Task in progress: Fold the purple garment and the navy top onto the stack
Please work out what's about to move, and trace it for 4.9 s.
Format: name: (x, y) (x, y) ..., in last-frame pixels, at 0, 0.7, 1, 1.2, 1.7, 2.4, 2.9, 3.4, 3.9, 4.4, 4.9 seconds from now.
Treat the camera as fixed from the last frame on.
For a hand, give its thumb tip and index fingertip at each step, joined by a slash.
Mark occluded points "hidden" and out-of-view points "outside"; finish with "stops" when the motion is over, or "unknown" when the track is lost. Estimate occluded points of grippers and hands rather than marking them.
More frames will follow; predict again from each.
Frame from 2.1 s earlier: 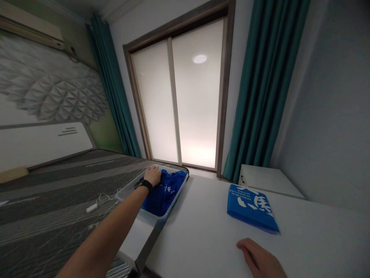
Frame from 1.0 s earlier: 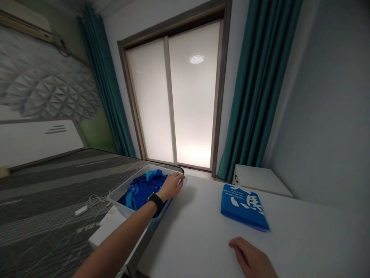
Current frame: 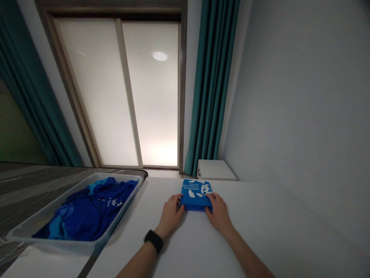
blue T-shirt with white print: (197, 194) (198, 194) (198, 194) (196, 191) (196, 198) (216, 250) (222, 231) (214, 224) (205, 209) (202, 199) (198, 208)
left hand: (182, 206)/(184, 196) (184, 204)/(186, 199) (183, 201)/(186, 200) (181, 190)/(183, 191) (179, 171)/(179, 175) (201, 240)/(199, 230) (181, 217)/(186, 217) (187, 227)/(192, 216) (176, 187)/(176, 187) (165, 124)/(171, 127) (167, 159)/(161, 154)
right hand: (209, 207)/(205, 196) (213, 205)/(208, 196) (213, 203)/(207, 195) (209, 192)/(203, 187) (207, 173)/(206, 172) (214, 226)/(205, 222) (236, 197)/(229, 194) (210, 242)/(203, 228) (239, 202)/(231, 199) (252, 136)/(241, 131) (231, 142)/(227, 138)

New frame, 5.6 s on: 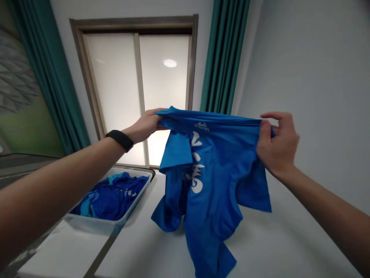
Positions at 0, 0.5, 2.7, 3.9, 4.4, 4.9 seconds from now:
blue T-shirt with white print: (208, 178) (185, 228) (117, 196) (113, 200) stops
left hand: (168, 113)/(175, 115) (158, 239)/(150, 233) (129, 188)/(130, 186) (113, 214)/(119, 192) (114, 212)/(120, 192) (116, 207)/(121, 192)
right hand: (259, 124)/(253, 118) (202, 246)/(193, 233) (193, 231)/(188, 224) (135, 182)/(130, 179) (124, 183)/(121, 186) (138, 182)/(139, 182)

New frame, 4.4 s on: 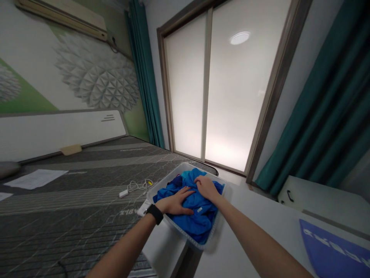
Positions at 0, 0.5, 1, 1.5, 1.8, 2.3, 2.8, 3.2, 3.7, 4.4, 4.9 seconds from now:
purple T-shirt: (336, 253) (336, 253) (336, 253) (336, 253) (336, 253) (336, 253) (336, 253) (336, 253) (341, 259) outside outside
left hand: (193, 216)/(194, 191) (194, 211)/(196, 192) (193, 215)/(196, 191) (192, 211)/(194, 191) (194, 197)/(199, 186) (208, 230)/(220, 214) (213, 231)/(221, 216) outside outside/(336, 272) (341, 266)/(347, 258) (317, 262)/(309, 235)
right hand: (198, 181)/(194, 183) (213, 186)/(212, 185) (211, 207)/(204, 196) outside/(260, 265) outside/(263, 267) outside/(267, 271) outside/(268, 272) outside outside outside outside

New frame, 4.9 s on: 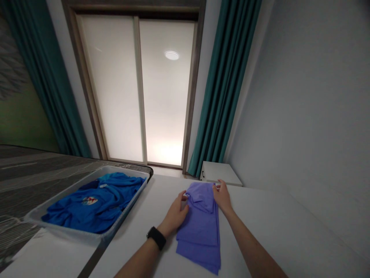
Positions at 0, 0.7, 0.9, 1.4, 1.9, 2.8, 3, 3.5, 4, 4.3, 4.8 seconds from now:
purple T-shirt: (200, 222) (199, 227) (202, 225) (194, 223) (197, 224) (197, 221) (202, 226) (205, 228) (203, 228) (202, 227) (198, 227)
left hand: (188, 206)/(188, 193) (211, 255)/(210, 233) (201, 229)/(202, 233) (170, 193)/(171, 197) (194, 224)/(197, 214) (189, 215)/(191, 203) (198, 228)/(201, 214) (198, 237)/(204, 219) (191, 221)/(193, 209) (191, 220)/(193, 209) (179, 204)/(180, 196)
right hand: (214, 185)/(216, 181) (217, 198)/(216, 201) (236, 194)/(233, 196) (217, 204)/(212, 199) (214, 210)/(212, 200) (214, 209)/(211, 204) (217, 210)/(217, 214) (211, 195)/(207, 183) (208, 197)/(203, 189) (202, 195)/(197, 191) (204, 226)/(195, 218)

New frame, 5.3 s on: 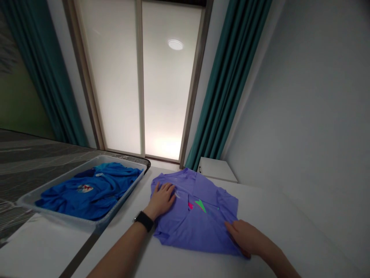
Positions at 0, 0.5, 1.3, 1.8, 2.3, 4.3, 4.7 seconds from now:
purple T-shirt: (195, 212) (193, 209) (195, 207) (191, 211) (199, 184) (100, 181) (100, 182)
left hand: (175, 196)/(176, 188) (178, 199)/(181, 199) (185, 206)/(188, 201) (189, 190)/(189, 194) (194, 142)/(194, 146) (68, 187)/(70, 179) (66, 197)/(61, 196)
right hand: (227, 227)/(231, 238) (201, 198)/(196, 193) (203, 199)/(203, 199) (201, 186)/(203, 191) (219, 155)/(219, 160) (142, 185)/(137, 181) unknown

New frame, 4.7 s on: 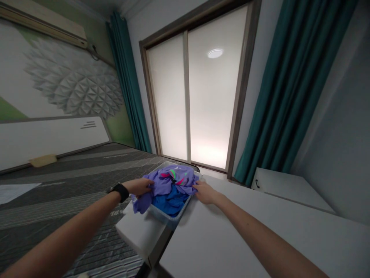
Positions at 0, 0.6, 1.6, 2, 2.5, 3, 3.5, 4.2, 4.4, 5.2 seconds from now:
left hand: (154, 190)/(151, 188) (158, 175)/(156, 174) (212, 194)/(218, 180) (243, 218)/(240, 205) (243, 192)/(241, 184) (252, 215)/(249, 202) (248, 218)/(252, 216) (252, 226)/(260, 226) stops

